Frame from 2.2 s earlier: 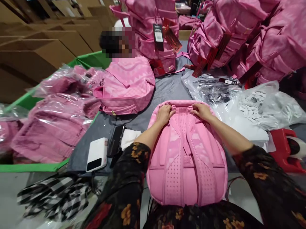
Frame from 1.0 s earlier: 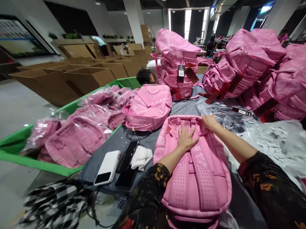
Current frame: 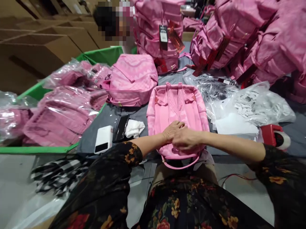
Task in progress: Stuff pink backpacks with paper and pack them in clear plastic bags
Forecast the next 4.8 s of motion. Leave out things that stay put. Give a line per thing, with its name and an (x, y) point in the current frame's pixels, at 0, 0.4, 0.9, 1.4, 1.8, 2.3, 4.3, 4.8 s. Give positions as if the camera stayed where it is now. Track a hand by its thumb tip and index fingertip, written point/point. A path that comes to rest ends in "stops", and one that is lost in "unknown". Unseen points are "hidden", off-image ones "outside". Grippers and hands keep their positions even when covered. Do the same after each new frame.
pink backpack: (178, 122) (175, 121) (178, 140) (179, 140) (182, 142) (182, 142) (176, 140) (183, 147)
clear plastic bag: hidden hidden hidden (209, 90) (191, 99) (187, 109) (175, 130) (183, 149)
left hand: (183, 132)/(185, 129) (177, 124)/(177, 115) (185, 132)/(183, 119) (189, 130)/(187, 118) (193, 116)/(193, 112) (175, 126)/(171, 119) (136, 128)/(136, 119) (144, 185)/(146, 186)
right hand: (176, 142)/(174, 141) (172, 141)/(174, 141) (190, 130)/(185, 126) (223, 89)/(220, 95) (190, 108)/(200, 107) (198, 94)/(195, 98) (224, 134)/(217, 127) (224, 177)/(219, 172)

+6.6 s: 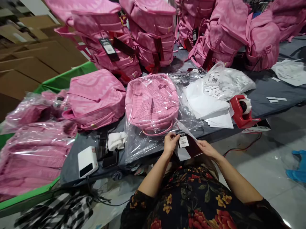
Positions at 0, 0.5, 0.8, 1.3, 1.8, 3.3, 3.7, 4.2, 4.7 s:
left hand: (181, 134)/(176, 136) (183, 136)/(191, 130) (187, 140)/(182, 137) (182, 118)/(183, 114) (196, 107)/(194, 105) (129, 153)/(134, 156) (125, 151)/(131, 152) (128, 166)/(134, 160) (124, 142)/(126, 143)
right hand: (193, 142)/(191, 147) (190, 146)/(191, 146) (192, 153)/(190, 151) (201, 100)/(196, 101) (208, 128)/(206, 126) (202, 121)/(208, 127) (204, 120)/(208, 125) (212, 128)/(211, 128) (202, 109)/(201, 114)

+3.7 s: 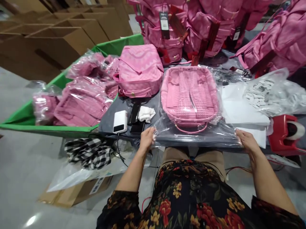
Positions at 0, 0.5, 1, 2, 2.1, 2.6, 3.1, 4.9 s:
clear plastic bag: (191, 106) (191, 104) (191, 105) (191, 102) (191, 102) (185, 102) (187, 100) (192, 100)
left hand: (152, 127)/(155, 130) (153, 141)/(157, 138) (156, 120)/(156, 120) (185, 119)/(183, 122) (186, 119)/(183, 122) (186, 119)/(182, 122) (185, 120)/(181, 122) (173, 117)/(172, 117)
right hand: (236, 129)/(236, 135) (244, 140)/(241, 139) (241, 117)/(234, 122) (235, 113)/(232, 121) (234, 113)/(232, 121) (301, 145)/(299, 151) (305, 151)/outside (248, 120)/(249, 122)

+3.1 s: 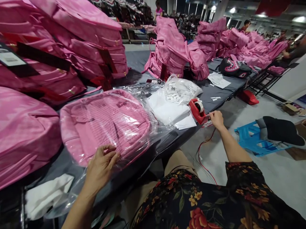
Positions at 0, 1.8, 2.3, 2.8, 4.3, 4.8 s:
pink backpack: (106, 127) (108, 127) (108, 127) (107, 127) (109, 126) (82, 140)
clear plastic bag: (108, 131) (113, 128) (113, 128) (112, 129) (112, 128) (82, 140)
left hand: (118, 153)/(118, 157) (100, 162)/(99, 163) (100, 160)/(99, 163) (101, 159)/(100, 163) (84, 142)/(89, 141) (88, 160)/(60, 142)
right hand: (208, 113)/(211, 116) (167, 118)/(171, 117) unknown

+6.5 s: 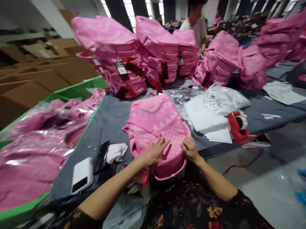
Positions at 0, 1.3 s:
left hand: (164, 156)/(170, 142) (137, 118)/(139, 119)
right hand: (180, 144)/(182, 149) (213, 107)/(213, 106)

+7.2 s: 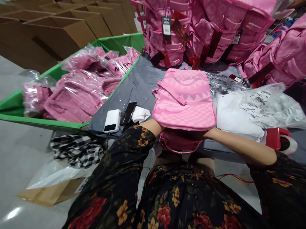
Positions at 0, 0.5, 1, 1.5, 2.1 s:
pink backpack: hidden hidden hidden (184, 106) (187, 114)

